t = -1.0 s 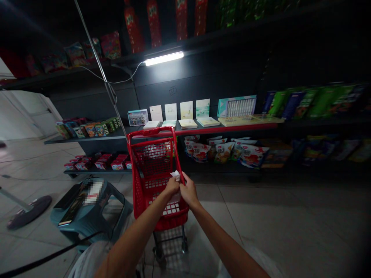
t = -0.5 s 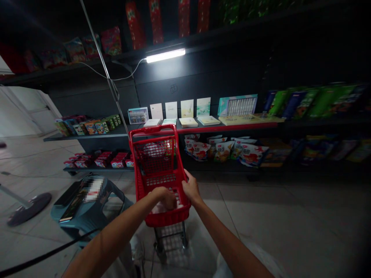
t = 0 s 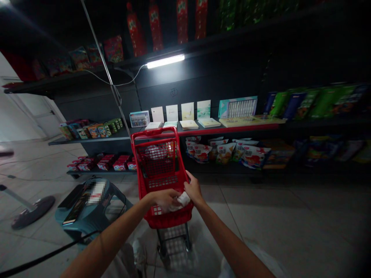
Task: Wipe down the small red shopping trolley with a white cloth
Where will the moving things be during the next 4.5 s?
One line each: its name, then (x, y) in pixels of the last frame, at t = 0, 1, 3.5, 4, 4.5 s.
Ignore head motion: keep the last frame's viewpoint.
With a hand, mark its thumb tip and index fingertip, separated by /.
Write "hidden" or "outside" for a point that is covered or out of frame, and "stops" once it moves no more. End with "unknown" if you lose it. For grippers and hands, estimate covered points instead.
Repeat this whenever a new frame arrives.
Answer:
small red shopping trolley: (161, 178) (163, 181) (163, 190) (165, 190) (168, 188)
white cloth: (181, 200) (179, 205) (162, 169) (166, 155) (169, 162)
left hand: (181, 211)/(181, 210) (176, 210)/(183, 208) (162, 170)/(166, 166) (164, 158)/(168, 154) (165, 164)/(169, 159)
right hand: (186, 182)/(183, 169) (188, 184)/(186, 170) (187, 201)/(187, 183) (191, 197)/(192, 177) (187, 183)/(188, 187)

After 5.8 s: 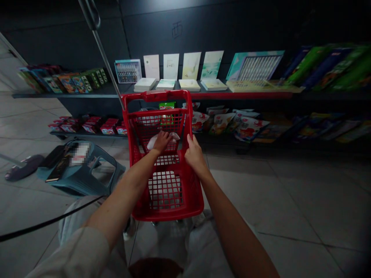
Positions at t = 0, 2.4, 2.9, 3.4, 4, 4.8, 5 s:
small red shopping trolley: (163, 158) (177, 147) (176, 146) (171, 143) (167, 139) (164, 135) (165, 136)
white cloth: (162, 140) hidden (177, 185) (177, 169) (169, 167) (154, 165) (150, 166)
right hand: (188, 150)/(187, 133) (201, 144)/(204, 129) (201, 143)/(204, 129) (196, 141)/(201, 130) (185, 140)/(185, 137) (172, 143)/(175, 140) (171, 142)/(176, 141)

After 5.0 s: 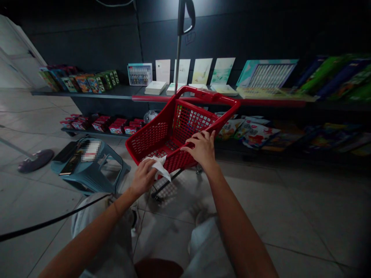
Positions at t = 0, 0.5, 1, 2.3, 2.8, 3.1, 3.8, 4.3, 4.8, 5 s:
small red shopping trolley: (176, 137) (178, 138) (185, 139) (180, 144) (177, 144) (178, 144) (175, 140) stops
white cloth: (160, 166) (146, 157) (154, 146) (169, 150) (163, 152) (160, 151) (162, 154) (164, 152) (160, 149) (161, 149)
left hand: (154, 172)/(159, 169) (140, 160)/(146, 157) (154, 153)/(155, 142) (166, 152)/(168, 147) (159, 155)/(162, 148) (157, 157)/(159, 149) (154, 158)/(157, 148) (157, 155)/(157, 148) (152, 152)/(151, 145) (154, 151)/(141, 140)
right hand: (182, 144)/(186, 143) (185, 143)/(190, 140) (193, 139)/(193, 140) (190, 146)/(191, 145) (191, 147)/(190, 145) (192, 148)/(188, 143) (168, 153)/(166, 150) (173, 148)/(172, 142) (172, 149)/(172, 139) (173, 146)/(171, 142)

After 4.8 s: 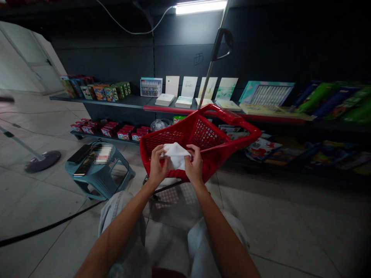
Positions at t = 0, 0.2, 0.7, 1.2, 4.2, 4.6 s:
white cloth: (176, 155) (176, 155) (172, 152) (165, 159) (179, 168) (170, 163)
left hand: (168, 158)/(167, 151) (170, 157)/(158, 146) (165, 153)/(159, 149) (166, 154)/(155, 144) (168, 156)/(171, 161) (162, 153)/(165, 161)
right hand: (187, 155)/(187, 146) (188, 153)/(185, 149) (180, 153)/(176, 152) (174, 162)/(171, 152) (184, 156)/(180, 156) (169, 161)/(169, 156)

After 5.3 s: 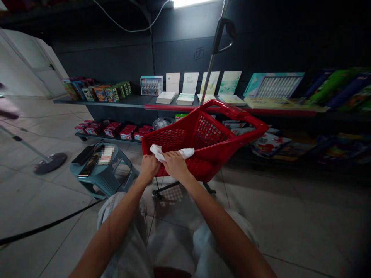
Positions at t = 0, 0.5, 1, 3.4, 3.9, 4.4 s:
white cloth: (171, 154) (221, 142) (185, 151) (187, 162) (184, 166) (188, 156)
left hand: (157, 160)/(158, 162) (164, 158)/(159, 160) (164, 162)/(166, 158) (181, 157)/(180, 158) (165, 146)/(163, 143) (183, 166)/(186, 154)
right hand: (162, 160)/(160, 155) (211, 149)/(206, 141) (177, 160)/(174, 148) unknown

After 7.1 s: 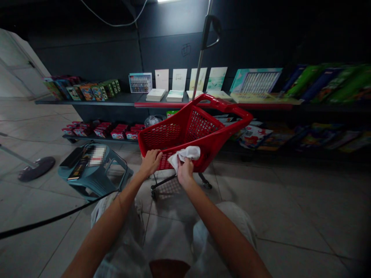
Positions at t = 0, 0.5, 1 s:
white cloth: (184, 156) (223, 154) (198, 156)
left hand: (160, 153)/(162, 153) (154, 156)/(154, 156) (149, 152)/(152, 152)
right hand: (184, 156)/(185, 154) (219, 152)/(218, 150) (192, 153)/(193, 153)

